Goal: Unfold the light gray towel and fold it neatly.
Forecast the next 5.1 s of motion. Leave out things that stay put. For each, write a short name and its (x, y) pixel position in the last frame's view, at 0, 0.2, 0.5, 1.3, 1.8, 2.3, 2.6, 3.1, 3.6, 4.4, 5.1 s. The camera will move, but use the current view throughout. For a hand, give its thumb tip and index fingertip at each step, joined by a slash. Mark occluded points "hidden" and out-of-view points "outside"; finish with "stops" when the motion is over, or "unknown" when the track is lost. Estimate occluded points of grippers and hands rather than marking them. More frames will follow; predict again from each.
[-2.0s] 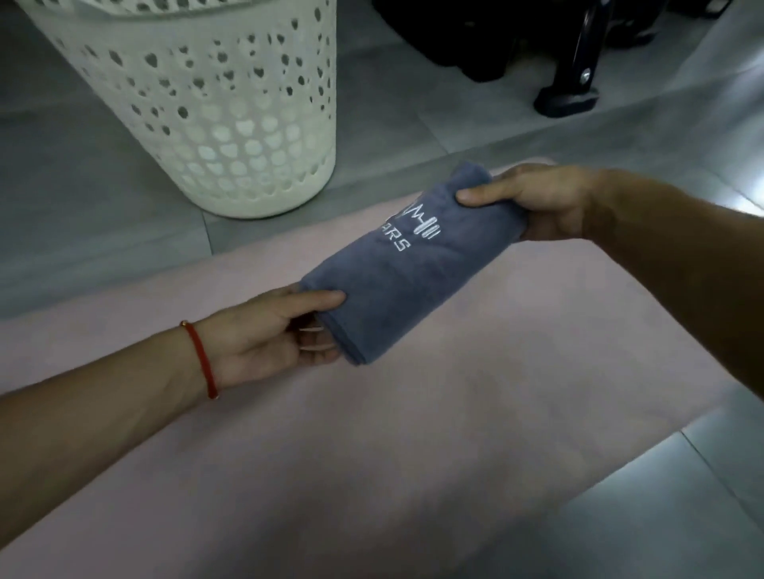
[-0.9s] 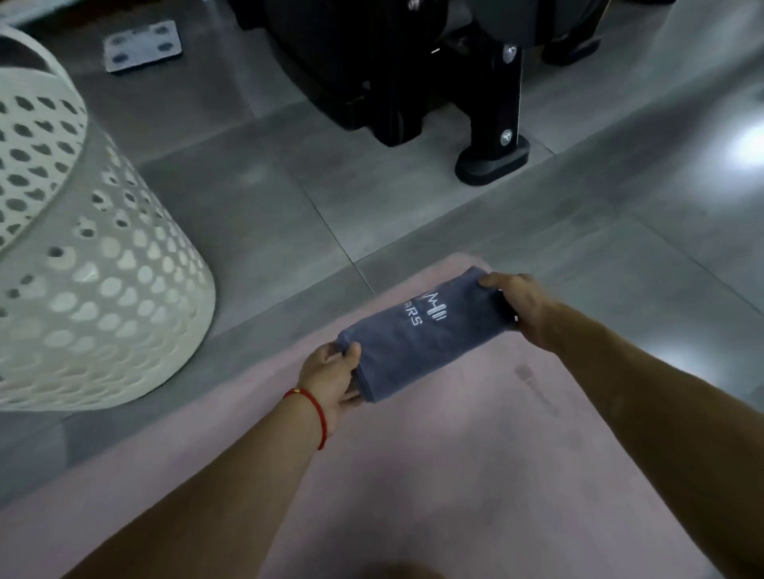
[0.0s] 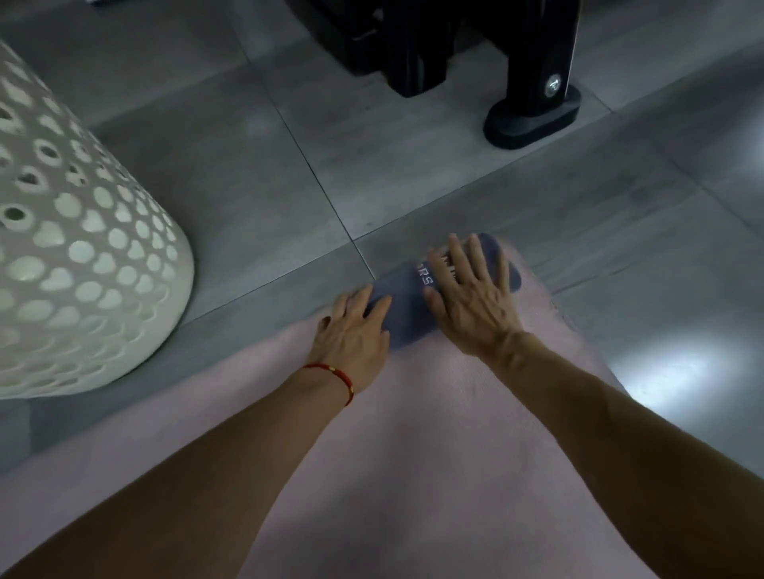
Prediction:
light gray towel: hidden hidden outside outside outside outside outside outside (200, 578) (241, 559) (255, 531)
left hand: (384, 329)/(387, 292) (296, 435)/(282, 382) outside outside outside outside outside outside outside outside outside
right hand: (431, 288)/(438, 254) (326, 431)/(310, 369) outside outside outside outside outside outside outside outside outside

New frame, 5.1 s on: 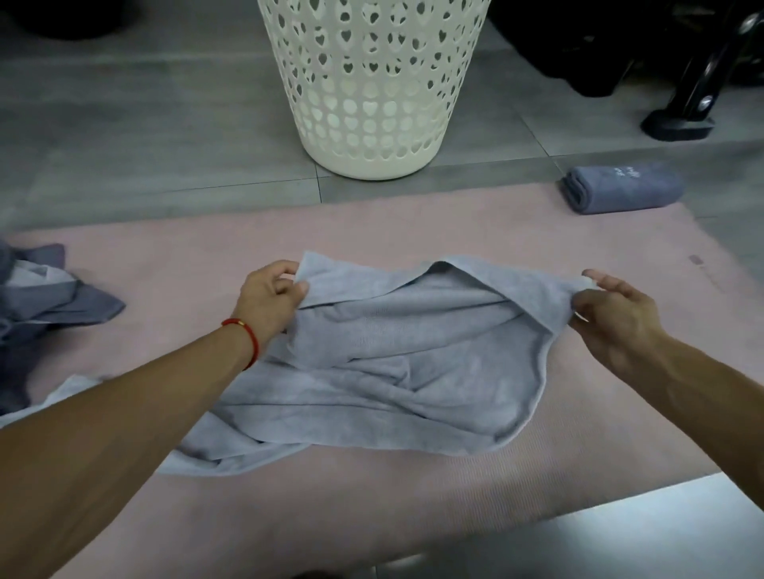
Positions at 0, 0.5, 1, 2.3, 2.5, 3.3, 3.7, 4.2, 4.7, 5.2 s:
light gray towel: (388, 364) (399, 344) (397, 318) (583, 354) (573, 349) (517, 328) (454, 349) (404, 382) (355, 411) (339, 369)
left hand: (305, 283)/(308, 279) (283, 228)/(290, 225) (276, 171)/(287, 169) (624, 252)/(631, 236) (624, 259)/(631, 238) (305, 393)/(320, 356) (305, 365)/(289, 337) (249, 465)/(227, 443) (217, 549)/(206, 507) (154, 456)/(152, 436)
right hand: (571, 309)/(571, 279) (604, 255)/(598, 244) (619, 249)/(611, 243) outside outside (444, 377)/(434, 347) (383, 429)/(340, 403) (333, 351)/(315, 345) (227, 361)/(219, 358) (226, 229)/(216, 224)

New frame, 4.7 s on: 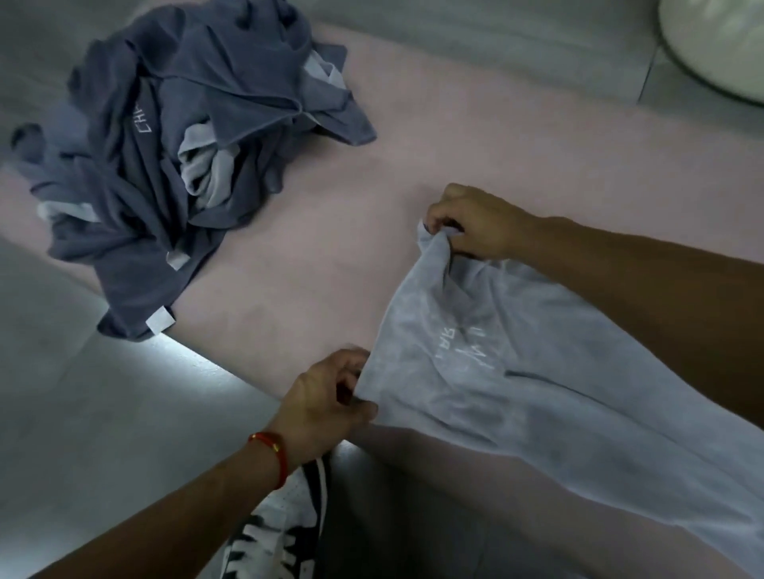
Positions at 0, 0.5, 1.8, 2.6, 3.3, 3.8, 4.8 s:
light gray towel: (561, 382) (575, 333) (669, 384) (614, 382) (613, 371) (668, 412) (716, 419)
left hand: (374, 406)/(379, 367) (358, 296)/(366, 278) (472, 234)/(480, 199) (549, 234)/(557, 195) (554, 237)/(555, 193) outside outside
right hand: (443, 243)/(437, 236) (533, 88)/(523, 76) (600, 405)/(602, 354) outside outside outside outside

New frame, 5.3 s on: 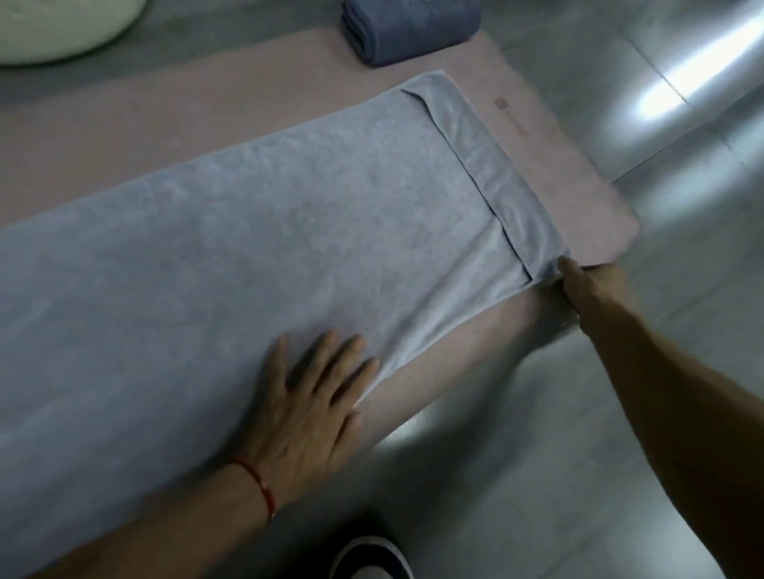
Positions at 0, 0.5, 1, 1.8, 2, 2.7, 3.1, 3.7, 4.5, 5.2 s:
light gray towel: (239, 286) (215, 316) (219, 316) (169, 347) (139, 370) (321, 276) (344, 268) (381, 260) (384, 247) (371, 250)
left hand: (354, 414)/(367, 358) (346, 439)/(363, 383) (132, 544)/(181, 486) outside outside (37, 399)/(54, 336) (83, 314)/(98, 302) (391, 31)/(398, 37) (449, 68)/(446, 73) (409, 29)/(412, 32)
right hand: (556, 264)/(561, 283) (509, 265)/(530, 245) (290, 488)/(268, 449) (106, 536)/(86, 493) outside (303, 365)/(323, 393) (438, 355)/(424, 364) (610, 265)/(592, 253) (581, 248)/(576, 246) (585, 265)/(587, 262)

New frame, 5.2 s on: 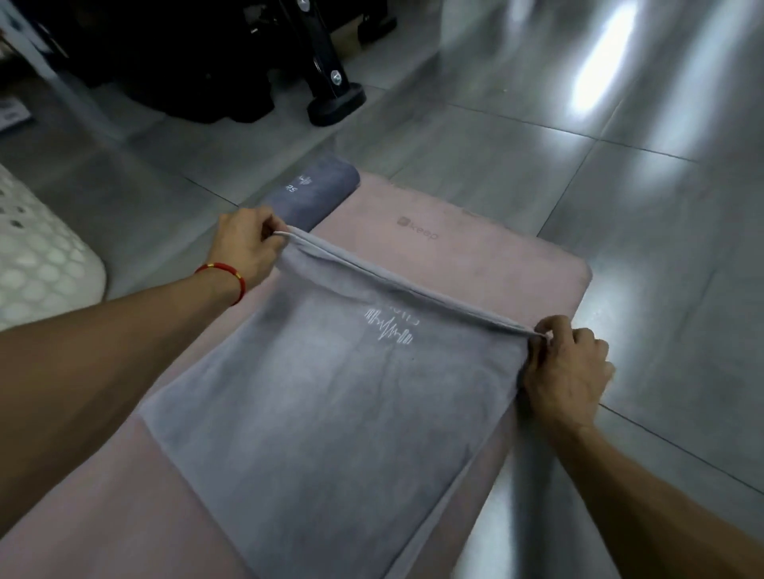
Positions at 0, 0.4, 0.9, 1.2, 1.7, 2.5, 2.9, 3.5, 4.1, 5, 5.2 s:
light gray towel: (340, 406) (263, 419) outside outside outside outside outside outside outside outside outside
left hand: (278, 234)/(282, 234) outside unknown
right hand: (541, 337)/(542, 332) (483, 231)/(476, 233) outside outside unknown

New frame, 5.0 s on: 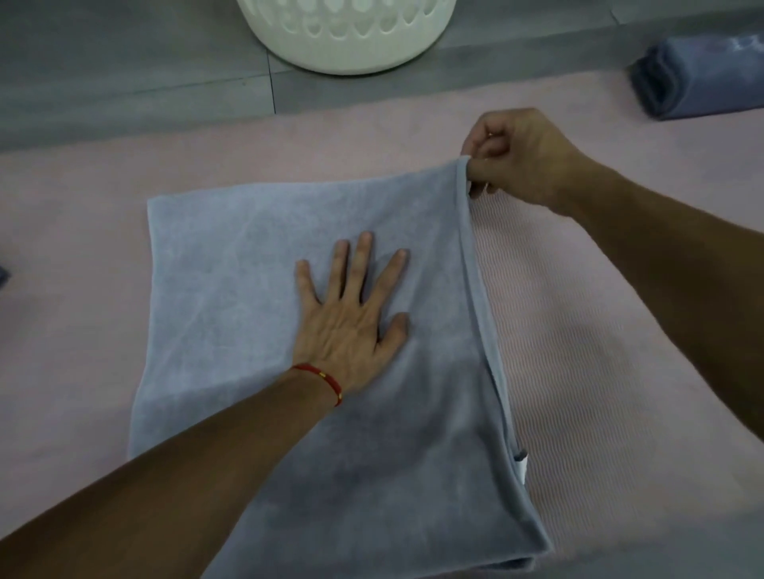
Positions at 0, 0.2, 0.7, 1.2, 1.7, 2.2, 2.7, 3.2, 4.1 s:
light gray towel: (328, 364) (327, 357) (326, 359) (327, 356) (329, 365) (332, 357) (325, 360) (324, 364) (306, 377)
left hand: (403, 310)/(393, 249) (404, 309)/(393, 249) (403, 310)/(394, 251) (404, 309)/(394, 252) (402, 312)/(396, 255) (175, 212)/(165, 199) (171, 208)/(147, 179) (251, 394)/(241, 335) (143, 532)/(125, 518)
right hand: (465, 171)/(470, 166) (474, 180)/(471, 164) (472, 177)/(476, 167) (486, 154)/(480, 148) (465, 147)/(471, 174) (457, 158)/(460, 146) (428, 184)/(434, 144) (443, 379)/(437, 315) (510, 469)/(524, 468)

